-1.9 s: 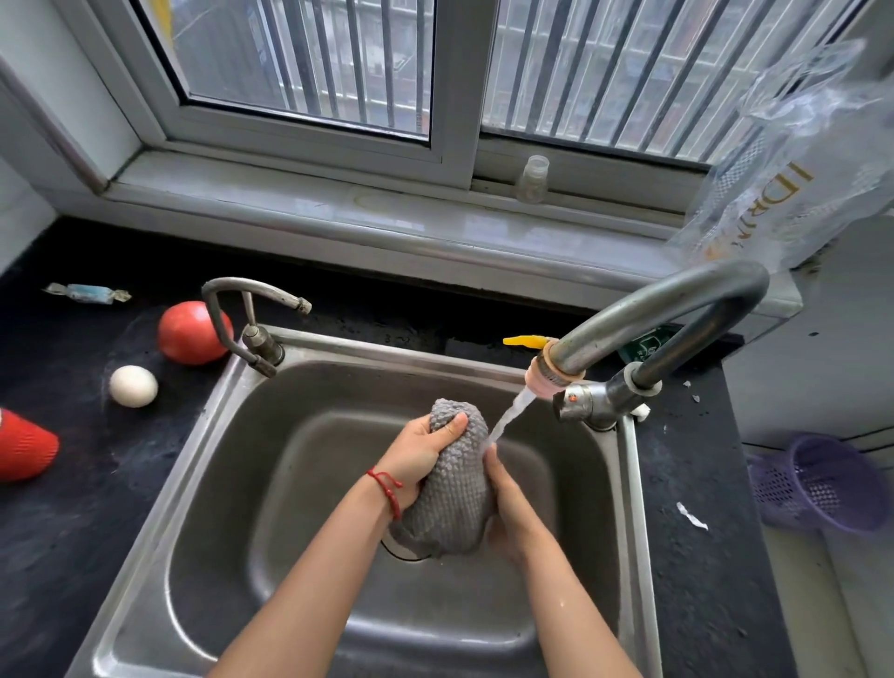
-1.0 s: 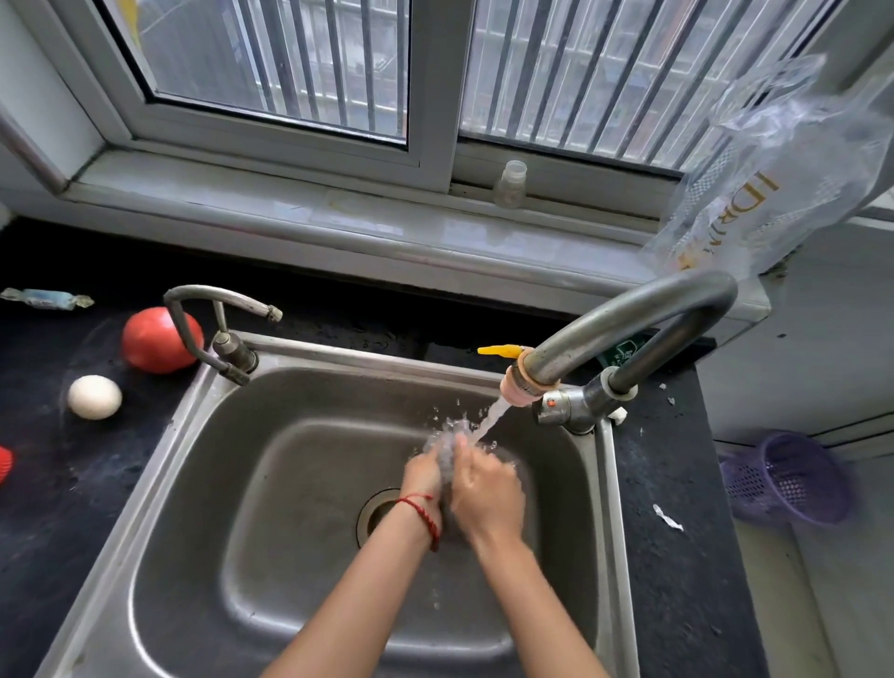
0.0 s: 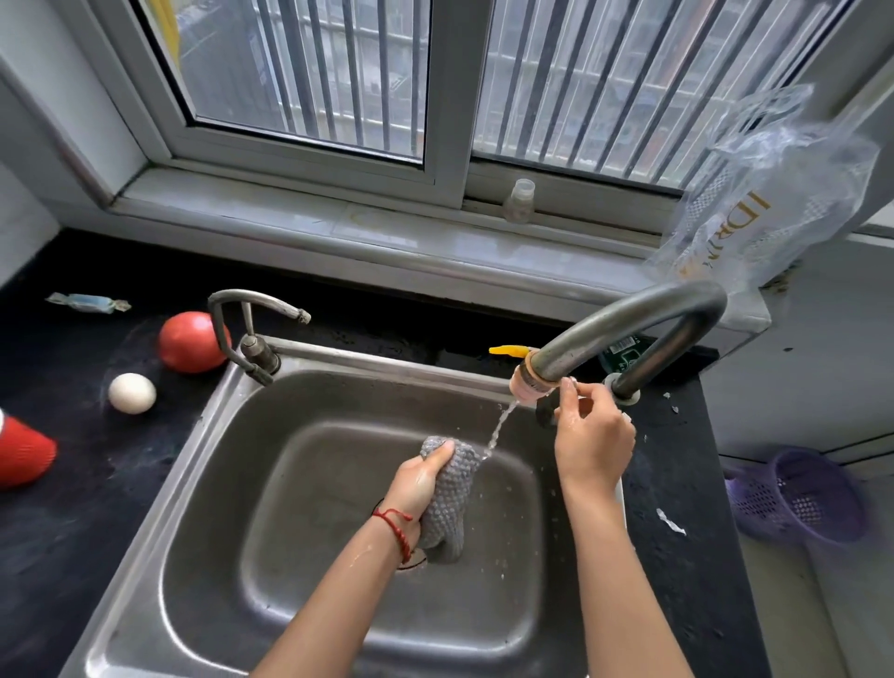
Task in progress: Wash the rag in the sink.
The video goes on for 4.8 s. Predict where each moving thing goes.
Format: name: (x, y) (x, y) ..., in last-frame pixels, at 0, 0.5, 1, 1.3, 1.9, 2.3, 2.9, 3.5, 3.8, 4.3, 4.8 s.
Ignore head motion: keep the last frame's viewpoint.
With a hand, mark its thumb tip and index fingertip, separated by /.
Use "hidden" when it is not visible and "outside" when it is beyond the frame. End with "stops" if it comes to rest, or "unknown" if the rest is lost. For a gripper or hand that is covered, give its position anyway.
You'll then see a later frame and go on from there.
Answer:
gray textured rag: (447, 499) (441, 512) (442, 504) (474, 508) (458, 520) (477, 525) (471, 570) (484, 530) (436, 543) (446, 572) (455, 546)
left hand: (456, 445)/(468, 462) (468, 483)/(483, 482) (417, 466)/(399, 479) (457, 496)/(440, 500) (482, 584)/(455, 459) (492, 597)/(474, 570) (520, 612)/(496, 620) (471, 556)/(465, 499) (460, 510)/(470, 551) (463, 619)/(439, 607) (436, 540)/(436, 517)
right hand: (568, 375)/(571, 384) (462, 524)/(451, 468) (473, 497)/(497, 520) (482, 460)/(476, 489) (464, 486)/(453, 492) (513, 436)/(498, 448) (463, 472)/(491, 475) (462, 481)/(473, 481) (477, 559)/(474, 478) (475, 515)/(475, 522) (477, 561)/(481, 568)

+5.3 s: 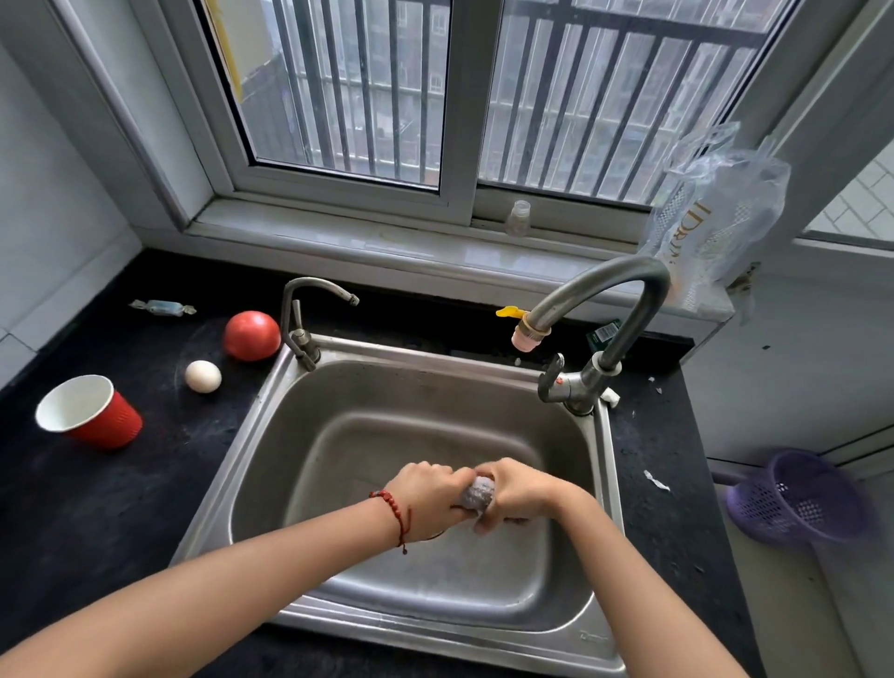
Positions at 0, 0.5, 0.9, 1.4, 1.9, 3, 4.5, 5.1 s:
gray textured rag: (476, 495) (457, 519) (469, 494) (484, 471) (489, 483) (479, 464) (465, 450) (472, 476)
left hand: (476, 492)/(469, 466) (489, 484)/(506, 533) (471, 517)/(455, 515) (480, 461)/(478, 443) (478, 469)/(476, 455) (493, 503)/(459, 492) (470, 459)/(456, 436) (451, 485)/(460, 415)
right hand: (479, 529)/(464, 502) (480, 463)/(493, 466) (500, 494)/(501, 489) (498, 480)/(496, 483) (499, 510)/(503, 509) (456, 436)/(476, 442) (500, 428)/(495, 412) (535, 415)/(527, 417)

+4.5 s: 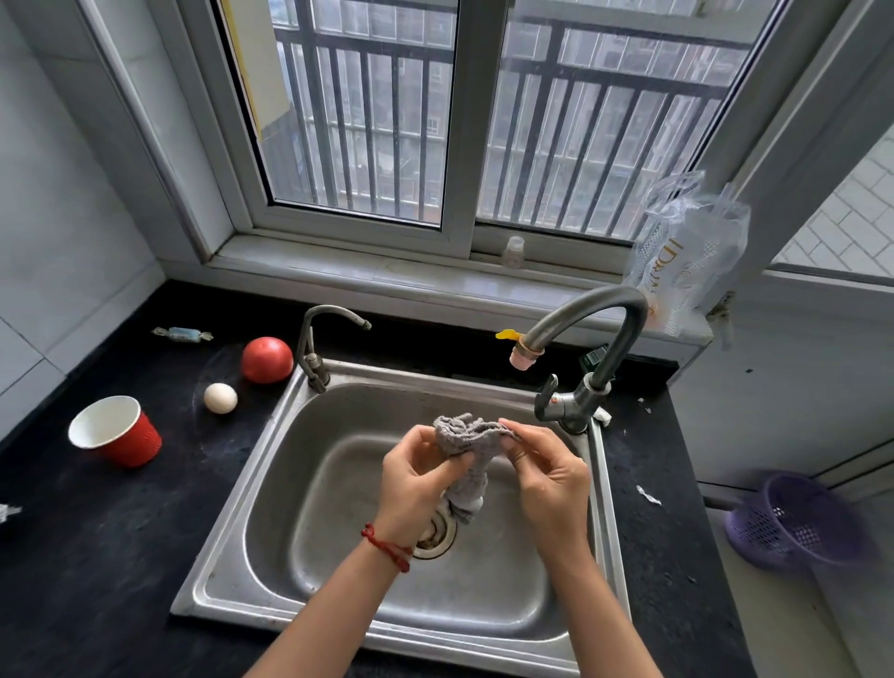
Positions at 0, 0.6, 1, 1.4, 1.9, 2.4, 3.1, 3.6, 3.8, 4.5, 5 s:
gray textured rag: (469, 457) (476, 480) (479, 475) (474, 485) (484, 513) (467, 457) (468, 466) (471, 478) (470, 478) (462, 499) (450, 494)
left hand: (474, 466)/(461, 446) (459, 487)/(464, 427) (449, 463)/(428, 449) (453, 432)/(431, 428) (503, 465)/(483, 459) (448, 406)/(443, 411) (439, 440)/(423, 390) (436, 475)/(438, 462) (452, 477)/(449, 471) (475, 479)/(478, 466) (431, 474)/(439, 459)
right hand: (500, 437)/(496, 421) (531, 425)/(525, 426) (534, 427)/(526, 421) (529, 435)/(529, 435) (495, 456)/(500, 434) (521, 490)/(534, 493) (507, 457)/(523, 422) (506, 492)/(499, 478) (507, 476)/(518, 464) (474, 476)/(454, 493) (466, 491)/(464, 475)

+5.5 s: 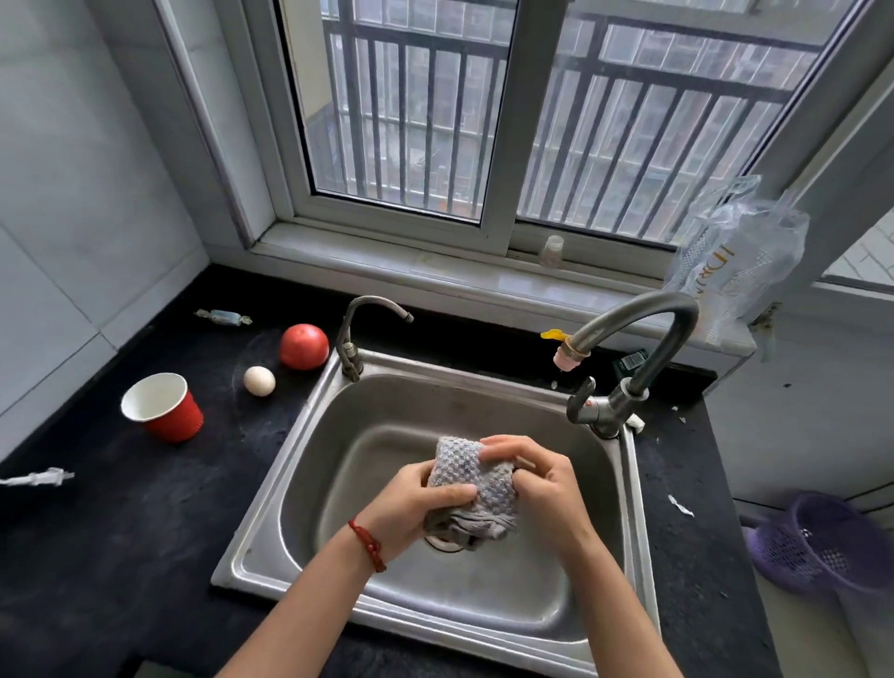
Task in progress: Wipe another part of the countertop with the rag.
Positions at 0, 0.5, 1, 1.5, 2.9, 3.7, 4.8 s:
gray textured rag: (472, 489) (430, 569) outside outside hidden hidden hidden
left hand: (481, 499)/(483, 480) (403, 561)/(395, 562) outside unknown
right hand: (508, 480)/(481, 449) (429, 558)/(425, 562) outside outside unknown

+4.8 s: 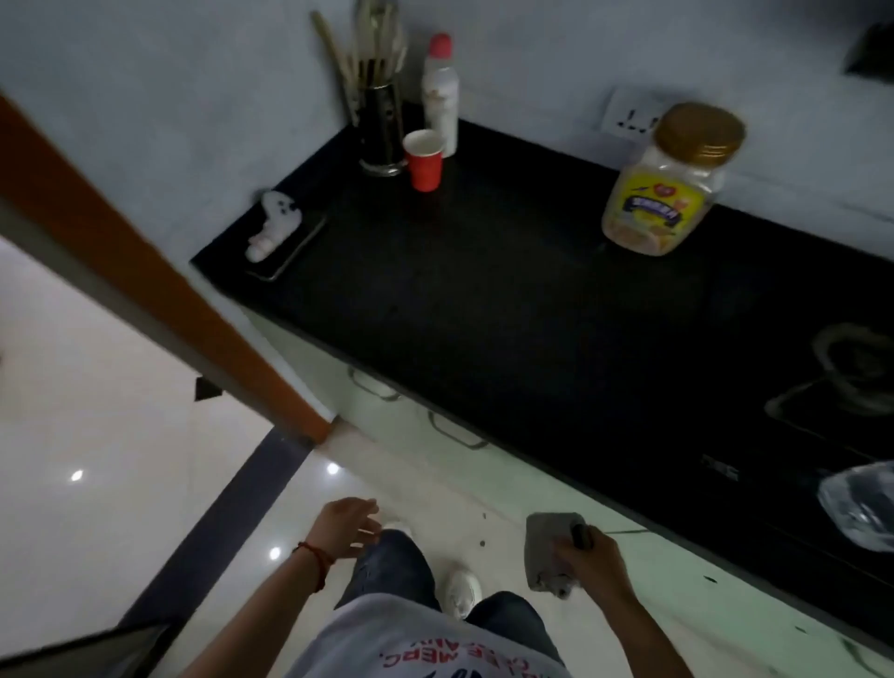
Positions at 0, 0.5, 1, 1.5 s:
gray textured rag: (553, 551) (571, 446) (623, 283) (599, 265)
left hand: (375, 502)/(382, 515) (457, 352)/(464, 347) (469, 328)/(459, 320) (467, 328)/(458, 315)
right hand: (553, 547)/(558, 541) (560, 444)/(574, 433) (624, 279)/(642, 274) (586, 285)/(600, 250)

